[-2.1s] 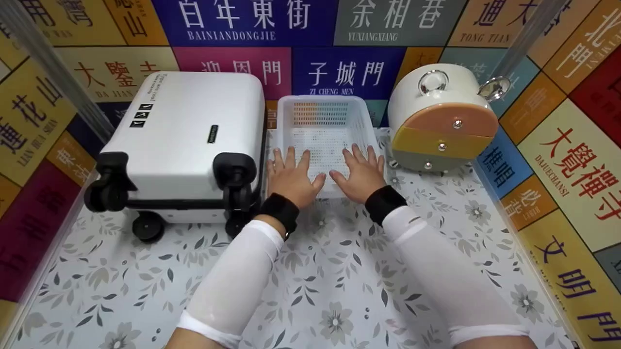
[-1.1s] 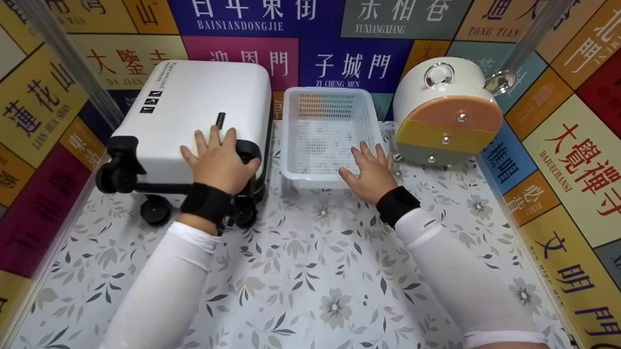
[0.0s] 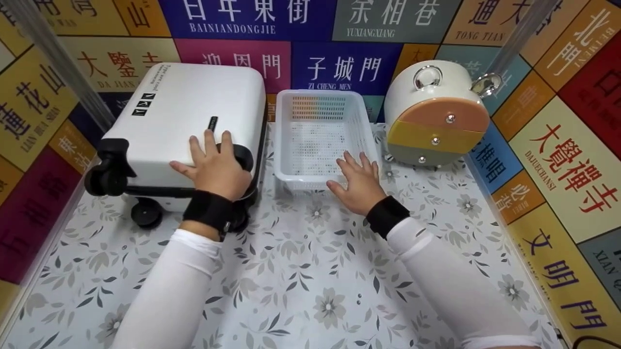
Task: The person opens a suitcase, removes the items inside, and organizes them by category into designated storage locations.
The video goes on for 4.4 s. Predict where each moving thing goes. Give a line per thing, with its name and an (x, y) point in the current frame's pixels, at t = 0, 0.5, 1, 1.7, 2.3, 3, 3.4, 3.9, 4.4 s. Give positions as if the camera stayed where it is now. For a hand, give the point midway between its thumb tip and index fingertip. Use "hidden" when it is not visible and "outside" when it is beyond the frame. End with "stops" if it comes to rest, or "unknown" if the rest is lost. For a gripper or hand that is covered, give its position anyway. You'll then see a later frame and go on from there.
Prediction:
white wheeled suitcase: (186, 135) (184, 137) (184, 138) (184, 138) (187, 139) (184, 150) (184, 149) (173, 145) (174, 143)
left hand: (242, 147) (233, 153) (224, 157) (140, 149) (126, 177) (173, 211) (191, 185) (199, 206) (219, 190)

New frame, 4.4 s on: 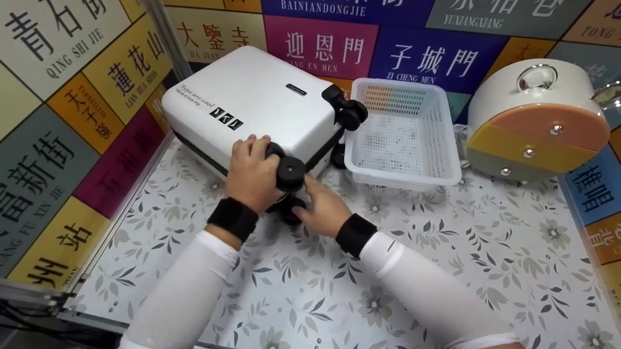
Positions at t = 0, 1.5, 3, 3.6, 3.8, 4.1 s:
left hand: (287, 168) (345, 136) (337, 153) (327, 162) (317, 169) (319, 175)
right hand: (305, 184) (311, 184) (354, 179) (355, 175) (350, 172) (348, 170)

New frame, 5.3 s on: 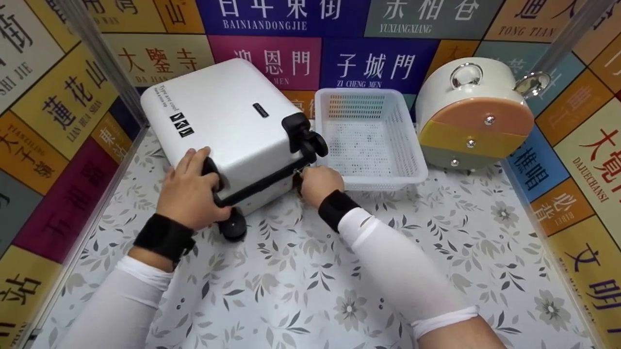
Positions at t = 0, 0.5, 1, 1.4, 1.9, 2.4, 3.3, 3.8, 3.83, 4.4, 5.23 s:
white wheeled suitcase: (225, 134) (223, 133) (217, 134) (217, 133) (214, 133) (212, 137) (213, 139) (217, 143) (217, 143) (222, 147) (222, 147)
left hand: (232, 195) (207, 201) (212, 170) (314, 154) (303, 166) (286, 188) (280, 186) (258, 210) (256, 210) (218, 214) (239, 176)
right hand: (313, 178) (314, 182) (303, 187) (304, 183) (312, 186) (311, 185) (307, 184) (309, 181) stops

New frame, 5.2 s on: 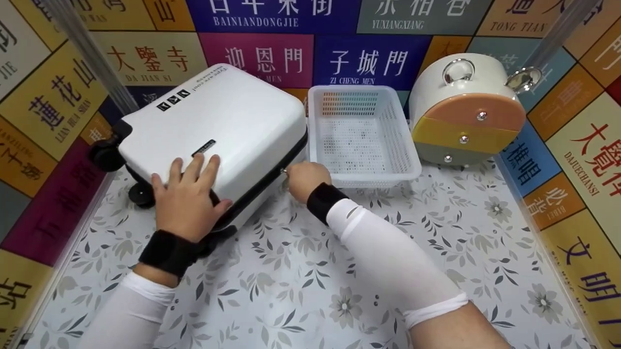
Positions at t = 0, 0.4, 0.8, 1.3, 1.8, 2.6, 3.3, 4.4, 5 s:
white wheeled suitcase: (213, 145) (207, 148) (201, 147) (198, 149) (198, 148) (199, 151) (199, 152) (199, 158) (195, 160)
left hand: (231, 175) (199, 180) (172, 172) (301, 142) (301, 138) (301, 150) (298, 153) (289, 192) (257, 204)
right hand: (300, 175) (310, 174) (310, 186) (306, 188) (313, 181) (319, 183) (317, 186) (312, 184) (307, 183)

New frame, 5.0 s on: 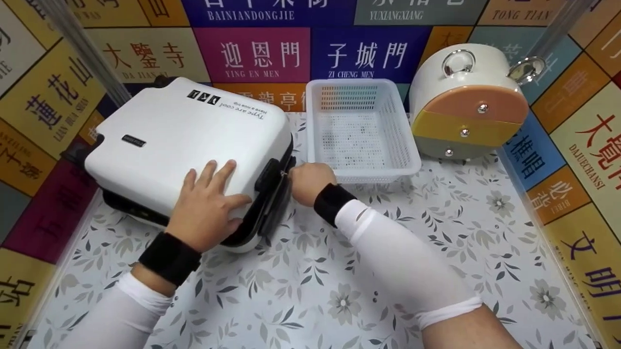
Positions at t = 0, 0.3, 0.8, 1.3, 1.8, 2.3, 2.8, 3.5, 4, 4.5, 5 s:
white wheeled suitcase: (190, 158) (188, 158) (189, 159) (190, 162) (190, 166) (189, 170) (188, 171) (176, 179) stops
left hand: (253, 201) (261, 169) (258, 164) (255, 175) (245, 198) (238, 207) (228, 213) (186, 218) (251, 175) (276, 167) (277, 181)
right hand: (305, 179) (301, 177) (304, 177) (312, 171) (316, 175) (317, 173) (315, 168) (297, 179) (295, 175) stops

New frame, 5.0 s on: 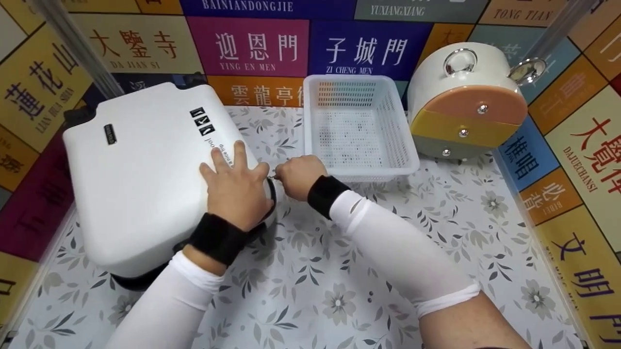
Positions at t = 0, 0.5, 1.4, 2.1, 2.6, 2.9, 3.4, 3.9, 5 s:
white wheeled suitcase: (165, 177) (168, 180) (195, 163) (201, 147) (206, 143) (210, 136) (214, 134) (224, 130) (248, 129)
white plastic basket: (358, 127) (358, 127) (358, 127) (358, 127) (358, 127) (363, 128) (365, 128) (374, 130) (381, 128)
round organizer with three colored drawers: (467, 101) (467, 101) (467, 101) (467, 101) (467, 101) (467, 101) (467, 101) (482, 105) (489, 106)
left hand: (274, 179) (163, 191) (216, 207) (243, 179) unknown
right hand: (288, 175) (280, 172) (285, 158) (262, 178) (271, 164) (295, 139) (325, 162) (335, 158) (344, 154)

